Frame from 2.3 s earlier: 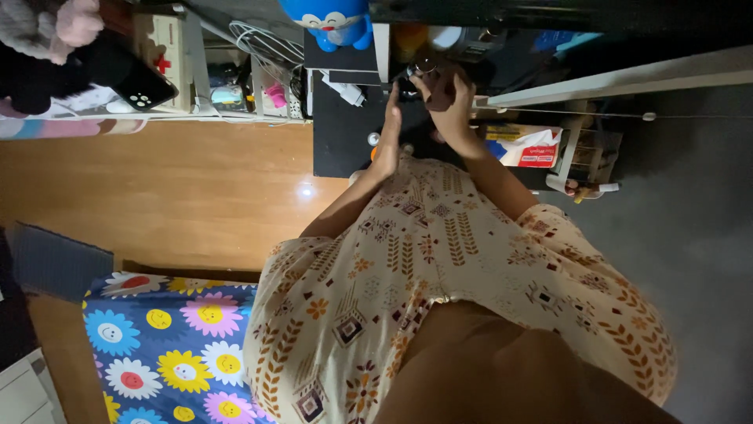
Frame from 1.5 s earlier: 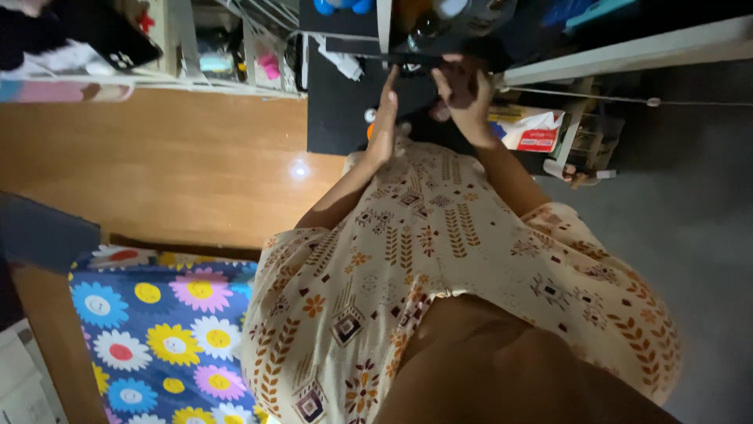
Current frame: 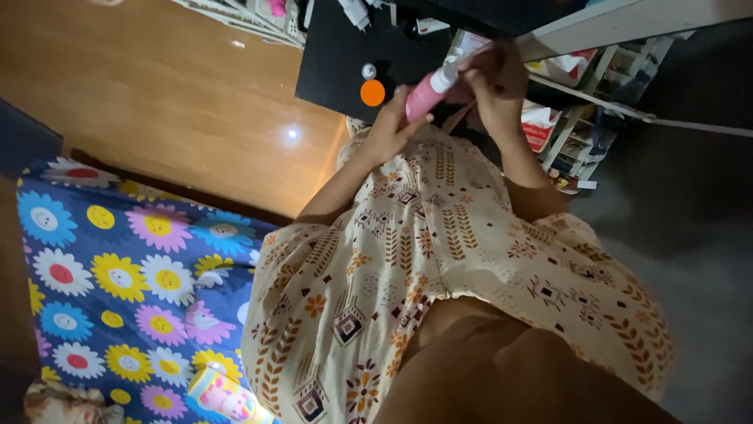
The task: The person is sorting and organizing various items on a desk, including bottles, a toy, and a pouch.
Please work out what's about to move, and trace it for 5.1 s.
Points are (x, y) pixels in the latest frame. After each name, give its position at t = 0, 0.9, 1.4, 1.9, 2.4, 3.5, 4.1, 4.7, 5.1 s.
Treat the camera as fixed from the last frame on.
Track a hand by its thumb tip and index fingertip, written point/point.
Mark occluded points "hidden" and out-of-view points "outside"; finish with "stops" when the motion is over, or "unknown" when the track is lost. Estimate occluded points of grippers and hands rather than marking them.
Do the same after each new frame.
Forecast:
pink bottle with white cap: (428, 93) (456, 56) (472, 37) (467, 39) (473, 37) stops
dark jar with black lid: hidden hidden hidden hidden hidden (433, 94) (434, 120) (451, 80) (505, 72)
brown cloth: (485, 73) (473, 86) (473, 71) (470, 73) (480, 98) (447, 92) (465, 107) (443, 132) (457, 120)
left hand: (430, 117)/(419, 91) (427, 115)/(414, 45) (431, 88)/(427, 34) (434, 92)/(429, 38) (426, 96)/(414, 69) (411, 91)/(408, 86) (421, 97)/(446, 92) (419, 54)/(448, 76) (426, 73)/(445, 57)
right hand: (465, 71)/(470, 65) (444, 68)/(473, 59) (451, 45)/(486, 33) (446, 54)/(480, 33) (472, 89)/(478, 73) (431, 111)/(442, 77) (454, 95)/(459, 91) (461, 97)/(449, 97) (498, 84)/(470, 83)

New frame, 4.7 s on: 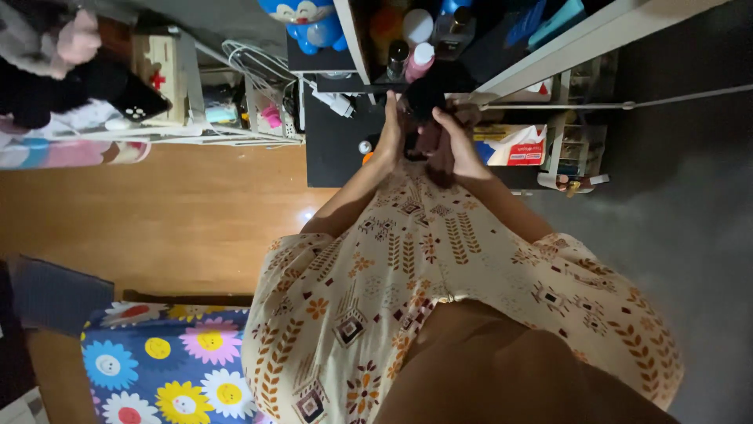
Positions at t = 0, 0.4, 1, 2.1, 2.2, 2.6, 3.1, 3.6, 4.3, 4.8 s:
dark jar with black lid: (425, 100) (469, 77) (474, 75) (485, 70) (485, 70) (485, 70) (485, 70) hidden hidden hidden
brown cloth: (433, 144) (442, 131) (443, 128) (439, 120) (439, 118) (437, 113) (443, 122) (444, 110) (391, 136) (366, 163)
left hand: (392, 91)/(424, 102) (402, 101)/(415, 86) (402, 105)/(413, 89) (399, 111)/(409, 94) (399, 112)/(408, 94) (396, 115)/(404, 96) (399, 116)/(408, 97) (394, 118)/(401, 98) (355, 157)/(338, 148) (345, 188)/(328, 188)
right hand: (437, 108)/(428, 114) (467, 89)/(443, 97) (466, 97)/(442, 98) (432, 122)/(447, 81) (428, 125)/(441, 80) (425, 123)/(436, 80) (430, 128)/(433, 124) (434, 106)/(476, 63) (385, 145)/(384, 128) (372, 152)/(356, 145)

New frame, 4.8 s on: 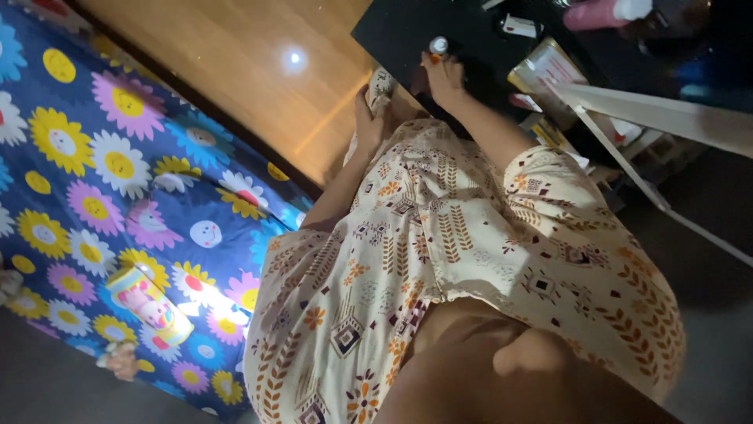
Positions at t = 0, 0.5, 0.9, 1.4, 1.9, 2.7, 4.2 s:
jar with orange lid: (434, 60) (444, 68) (502, 104) (552, 123) (653, 142) hidden hidden
brown cloth: (421, 80) (466, 75) (528, 128) (532, 165) (575, 163) (596, 132) (588, 131)
left hand: (384, 100)/(366, 83) (436, 116)/(436, 44) (487, 125)/(518, 73) (541, 154)/(587, 101) (578, 173)/(643, 112) (593, 166)/(641, 121) (558, 161)/(597, 112)
right hand: (436, 73)/(427, 50) (442, 93)/(461, 40) (500, 129)/(545, 79) (583, 142)/(562, 106) (635, 167)/(608, 129) (646, 123)/(635, 98) (580, 113)/(553, 119)

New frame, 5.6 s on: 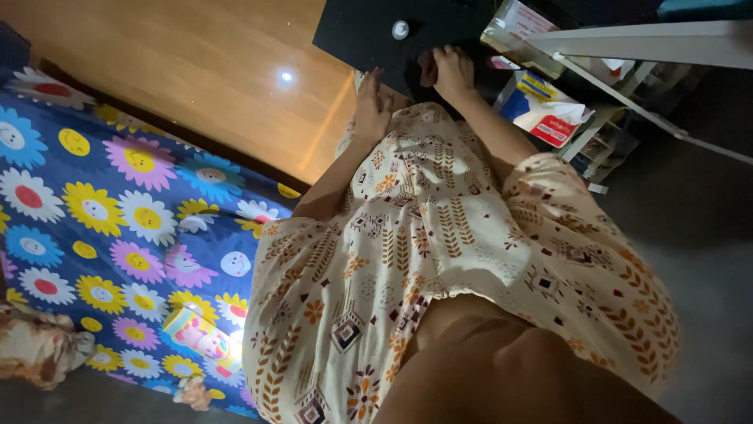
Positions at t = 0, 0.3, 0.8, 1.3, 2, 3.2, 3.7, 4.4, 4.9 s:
white dropper bottle with red label: hidden (423, 64) (440, 94) (475, 89) (557, 49) outside stops
white dropper bottle with orange label: (400, 29) (400, 29) (400, 29) (400, 29) (400, 29) (400, 29) (412, 38) (435, 56) (447, 86)
brown cloth: (427, 68) (435, 58) (488, 94) (533, 104) (553, 65) (427, 55) (400, 28) (478, 47) (491, 87)
left hand: (389, 96)/(381, 69) (388, 95)/(379, 64) (439, 100)/(443, 82) (462, 94)/(477, 66) (485, 62)/(501, 23) (377, 66)/(368, 33) (345, 83)/(321, 58) (435, 78)/(439, 56) (448, 107)/(458, 90)
right hand: (439, 66)/(437, 51) (431, 63)/(438, 45) (507, 80)/(489, 58) (543, 80)/(557, 62) (535, 46)/(561, 37) (423, 51)/(423, 35) (412, 30)/(408, 15) (427, 58)/(466, 27) (445, 71)/(468, 77)

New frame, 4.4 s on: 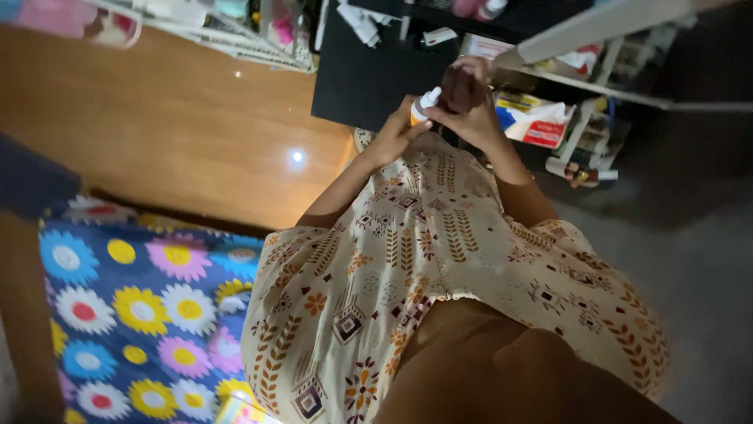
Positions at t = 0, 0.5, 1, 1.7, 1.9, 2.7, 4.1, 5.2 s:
white dropper bottle with orange label: (424, 106) (446, 129) (459, 106) (499, 85) (505, 81) (553, 63) stops
pink and white tube: hidden hidden hidden hidden hidden hidden (482, 93) (495, 57)
brown cloth: (460, 88) (481, 114) (489, 123) (488, 102) (488, 101) (496, 130) (492, 114) (479, 94)
left hand: (431, 122)/(428, 105) (450, 140)/(453, 125) (451, 117)/(443, 79) (452, 114)/(446, 68) (451, 117)/(444, 68) (438, 118)/(443, 84) (461, 112)/(458, 80) (435, 94)/(433, 63)
right hand: (422, 108)/(446, 77) (440, 113)/(459, 112) (452, 122)/(463, 95) (478, 79)/(503, 63) (480, 83)/(511, 60) (494, 124)/(498, 116) (471, 96)/(482, 99) (467, 67)/(490, 50)

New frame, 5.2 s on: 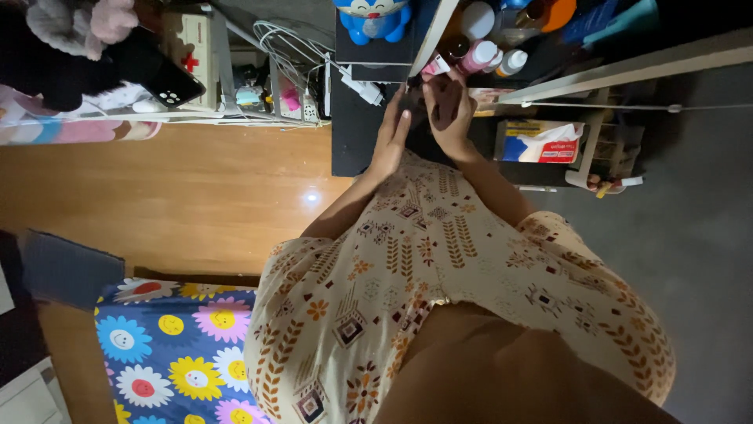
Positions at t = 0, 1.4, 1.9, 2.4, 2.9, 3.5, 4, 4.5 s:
pink and white tube: (435, 68) (512, 39) (512, 39) hidden hidden hidden hidden hidden
brown cloth: (444, 104) (521, 103) (500, 119) (487, 115) (514, 127) (564, 141) (579, 132) (582, 102)
white-framed mirrored cabinet door: (629, 68) (629, 36) (556, 30) (510, 39) (447, 42) stops
red, white and blue tissue pack: (539, 143) (539, 143) (539, 143) (539, 143) (539, 143) (539, 143) (530, 83) (483, 117)
left hand: (407, 112)/(402, 86) (455, 99)/(439, 58) (464, 105)/(445, 65) (465, 115)/(450, 76) (443, 114)/(448, 96) (515, 141)/(511, 109) (505, 92)/(495, 82) (460, 131)/(457, 127)
right hand: (428, 83)/(444, 64) (512, 101)/(574, 65) (486, 110)/(546, 67) (478, 109)/(535, 64) (511, 123)/(521, 115) (573, 146)/(577, 158) (590, 136)/(586, 136) (549, 139)/(580, 99)

